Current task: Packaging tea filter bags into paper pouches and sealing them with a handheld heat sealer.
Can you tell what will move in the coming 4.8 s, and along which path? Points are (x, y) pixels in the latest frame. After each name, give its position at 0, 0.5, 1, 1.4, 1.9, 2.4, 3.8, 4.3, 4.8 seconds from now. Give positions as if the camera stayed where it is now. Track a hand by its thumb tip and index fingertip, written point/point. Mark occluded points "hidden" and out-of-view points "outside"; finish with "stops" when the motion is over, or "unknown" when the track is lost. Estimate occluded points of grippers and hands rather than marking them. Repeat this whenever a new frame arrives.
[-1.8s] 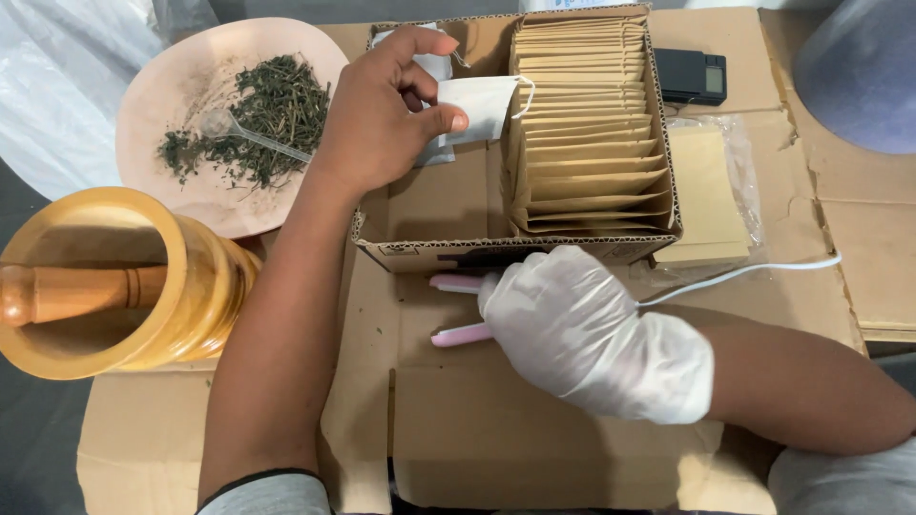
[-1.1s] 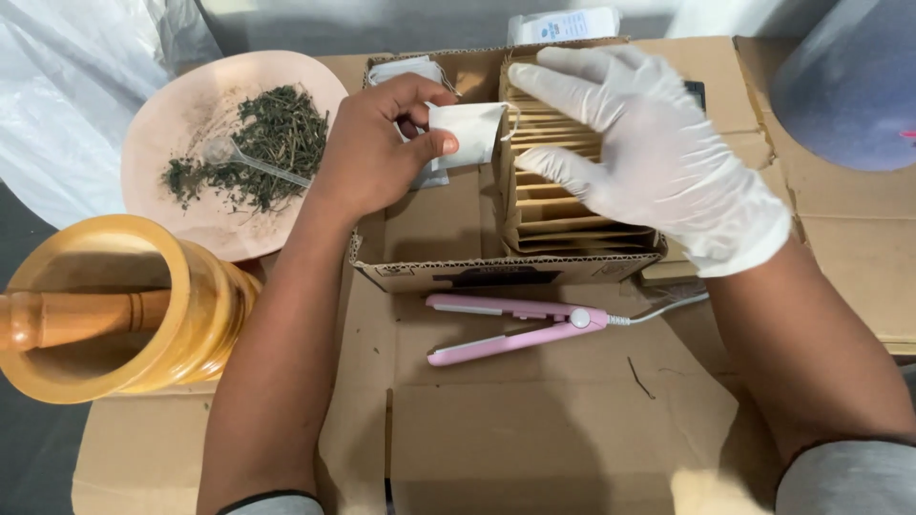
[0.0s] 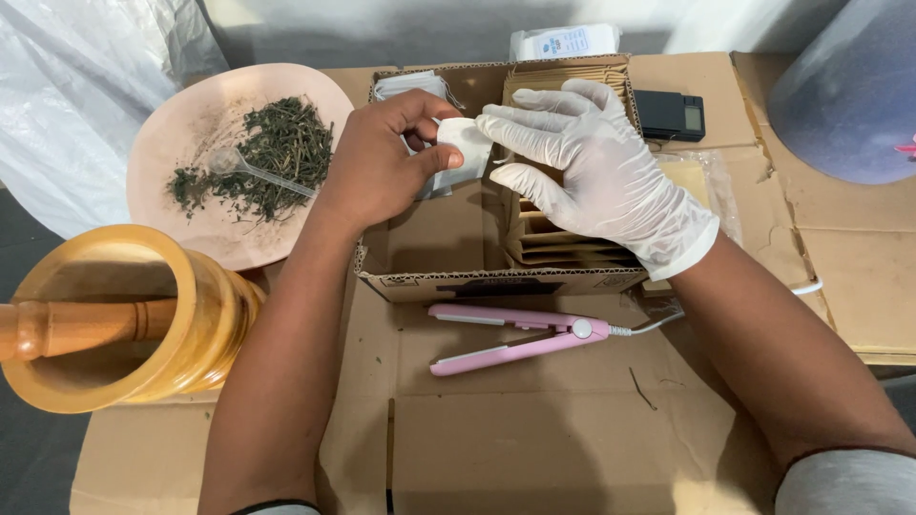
white tea filter bag: (464, 149) (462, 150) (468, 153) (467, 157) (480, 170) (463, 165) (478, 183) stops
left hand: (458, 156)/(457, 123) (457, 155)/(456, 123) (456, 145)/(447, 148) (455, 149)/(449, 150) (467, 162)/(454, 150) (457, 149)/(450, 118) (457, 193)/(487, 144) (470, 165)/(479, 132) (597, 235)/(598, 125)
right hand: (502, 176)/(483, 130) (501, 176)/(487, 123) (516, 158)/(502, 134) (521, 167)/(497, 157) (516, 151)/(496, 116) (527, 184)/(470, 167) (474, 226)/(479, 199) (511, 176)/(498, 170) (616, 183)/(597, 146)

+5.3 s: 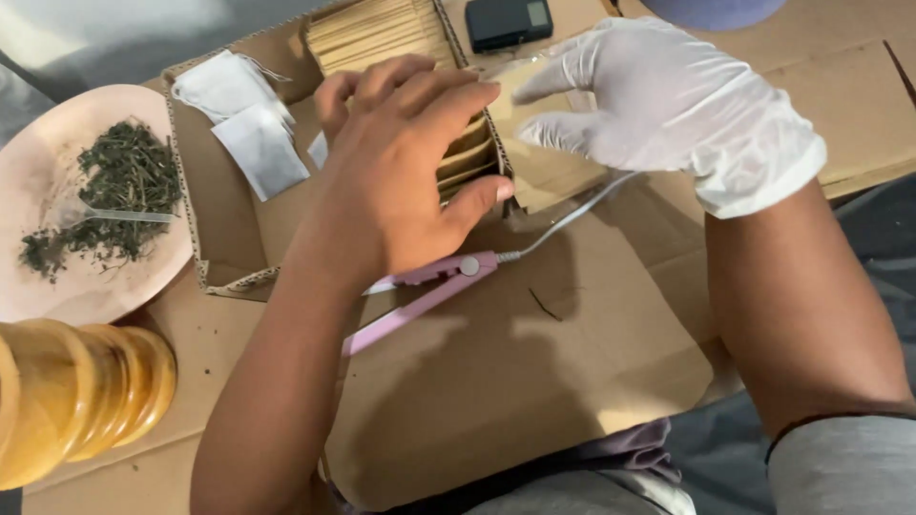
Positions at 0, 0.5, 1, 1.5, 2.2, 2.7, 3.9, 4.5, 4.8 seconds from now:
kraft paper pouch: (547, 143) (547, 143) (541, 115) (537, 107) (533, 95) (543, 104) (556, 54) (350, 47) (208, 79)
left hand: (502, 190)/(492, 102) (542, 186)/(539, 188) (536, 177)/(535, 202) (526, 176)/(544, 182) (536, 178)/(551, 198) (541, 183)/(549, 202) (526, 134)/(478, 64) (289, 148)/outside (231, 130)/(4, 2)
right hand: (527, 132)/(522, 99) (581, 133)/(559, 103) (583, 112)/(570, 92) (570, 143)/(560, 118) (573, 143)/(565, 99) (600, 126)/(564, 47) (608, 53)/(608, 27) (399, 90)/(394, 58) (303, 132)/(247, 115)

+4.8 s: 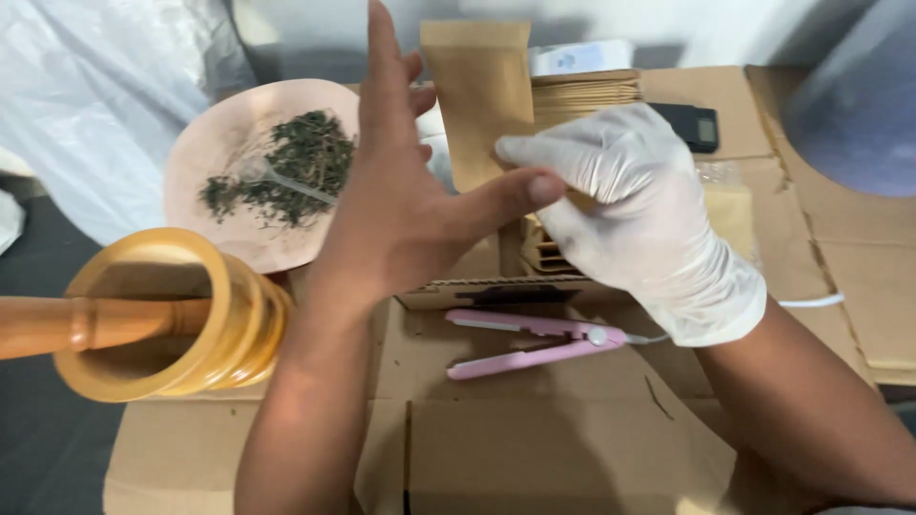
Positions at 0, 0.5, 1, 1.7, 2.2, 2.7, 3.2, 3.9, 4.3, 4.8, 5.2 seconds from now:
kraft paper pouch: (479, 107) (469, 120) (495, 152) (496, 167) (497, 167) (498, 173) (500, 179) (500, 174) (501, 172) (504, 176) (505, 181)
left hand: (549, 178)/(367, 12) (528, 146)/(411, 20) (514, 208)/(476, 42) (528, 233)/(477, 82) (517, 220)/(467, 81) (513, 227)/(482, 88) (511, 233)/(488, 93) (510, 222)/(521, 146) (510, 219)/(521, 141) (515, 223)/(511, 138) (516, 221)/(522, 155)
right hand: (545, 175)/(507, 148) (514, 204)/(492, 208) (520, 164)/(518, 79) (525, 175)/(517, 99) (521, 167)/(519, 103) (526, 171)/(521, 106) (522, 170)/(520, 106) (527, 159)/(529, 102) (521, 162)/(534, 86) (527, 145)/(523, 104) (522, 169)/(513, 101)

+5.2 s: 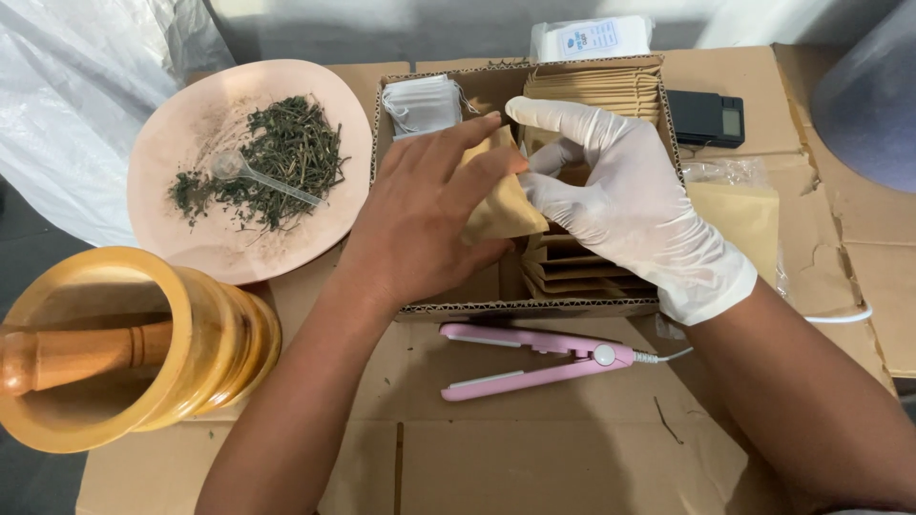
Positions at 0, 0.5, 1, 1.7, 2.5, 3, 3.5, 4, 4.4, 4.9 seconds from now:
kraft paper pouch: (498, 193) (508, 175) (498, 180) (500, 185) (505, 186) (517, 198) (523, 207) (522, 176) (522, 178) (521, 189)
left hand: (509, 234)/(517, 166) (498, 231)/(492, 113) (508, 230)/(491, 107) (508, 206)/(494, 118) (511, 234)/(497, 111) (520, 239)/(507, 115) (511, 252)/(515, 127) (482, 228)/(458, 92) (481, 228)/(460, 92) (492, 232)/(514, 117)
right hand: (517, 181)/(507, 109) (529, 168)/(515, 116) (512, 181)/(508, 122) (522, 183)/(502, 132) (534, 179)/(504, 136) (567, 202)/(502, 135) (516, 185)/(495, 160) (528, 165)/(524, 125) (519, 168)/(516, 128) (509, 185)/(507, 140)

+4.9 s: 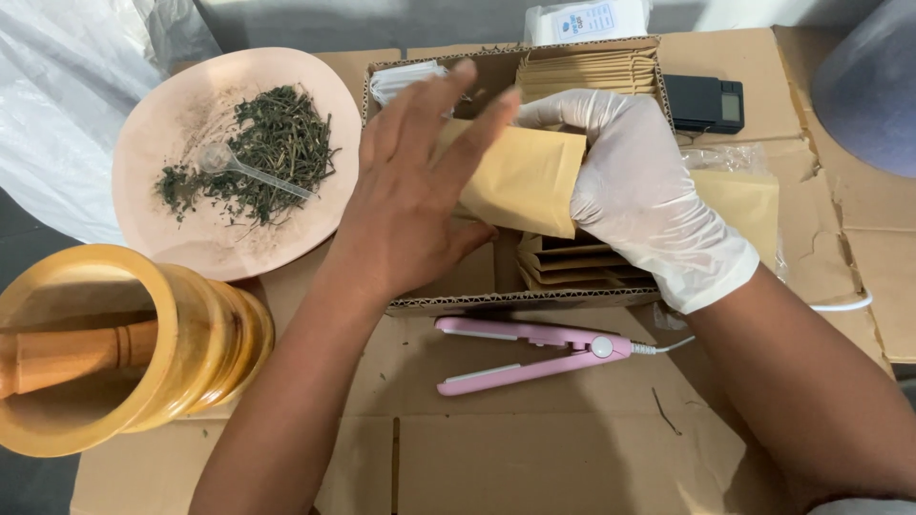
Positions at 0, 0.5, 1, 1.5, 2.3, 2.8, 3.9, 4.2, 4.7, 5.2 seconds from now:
kraft paper pouch: (515, 179) (506, 172) (474, 136) (490, 142) (491, 141) (488, 139) (478, 154) (482, 150) (477, 155) (470, 150)
left hand: (487, 224)/(507, 104) (495, 234)/(491, 103) (484, 207)/(437, 88) (485, 208)/(459, 82) (492, 223)/(449, 85) (491, 222)/(455, 70) (493, 219)/(458, 94) (494, 209)/(455, 97) (494, 226)/(453, 118) (497, 218)/(438, 112)
right hand: (503, 175)/(501, 129) (556, 170)/(509, 116) (533, 140)/(541, 39) (509, 174)/(527, 29) (512, 167)/(561, 1) (530, 162)/(540, 4) (511, 183)/(514, 46) (488, 190)/(532, 24) (499, 181)/(506, 67) (553, 130)/(534, 37)

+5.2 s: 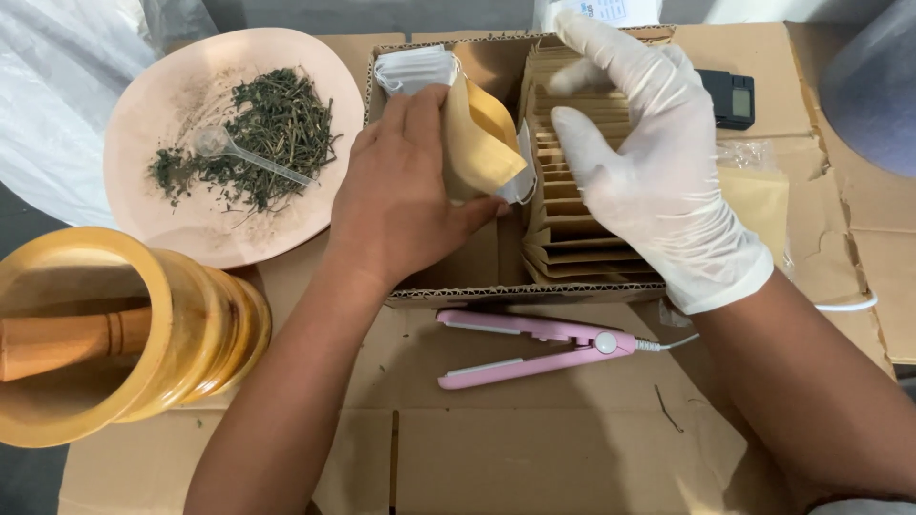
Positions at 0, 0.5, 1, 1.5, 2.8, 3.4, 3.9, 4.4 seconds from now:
white tea filter bag: (521, 175) (521, 175) (521, 175) (477, 184) (532, 69) (491, 57) (504, 56) (500, 53)
kraft paper pouch: (479, 139) (470, 138) (462, 129) (452, 119) (479, 141) stops
left hand: (506, 210)/(448, 98) (495, 203)/(437, 98) (492, 201)/(426, 86) (475, 181)/(414, 79) (496, 209)/(445, 99) (495, 212)/(447, 99) (498, 219)/(450, 100) (500, 221)/(445, 107)
right hand: (569, 119)/(555, 19) (542, 166)/(579, 7) (514, 151)/outside (488, 188)/outside (581, 74)/(599, 84) (557, 54)/outside (552, 59)/outside (549, 60)/outside

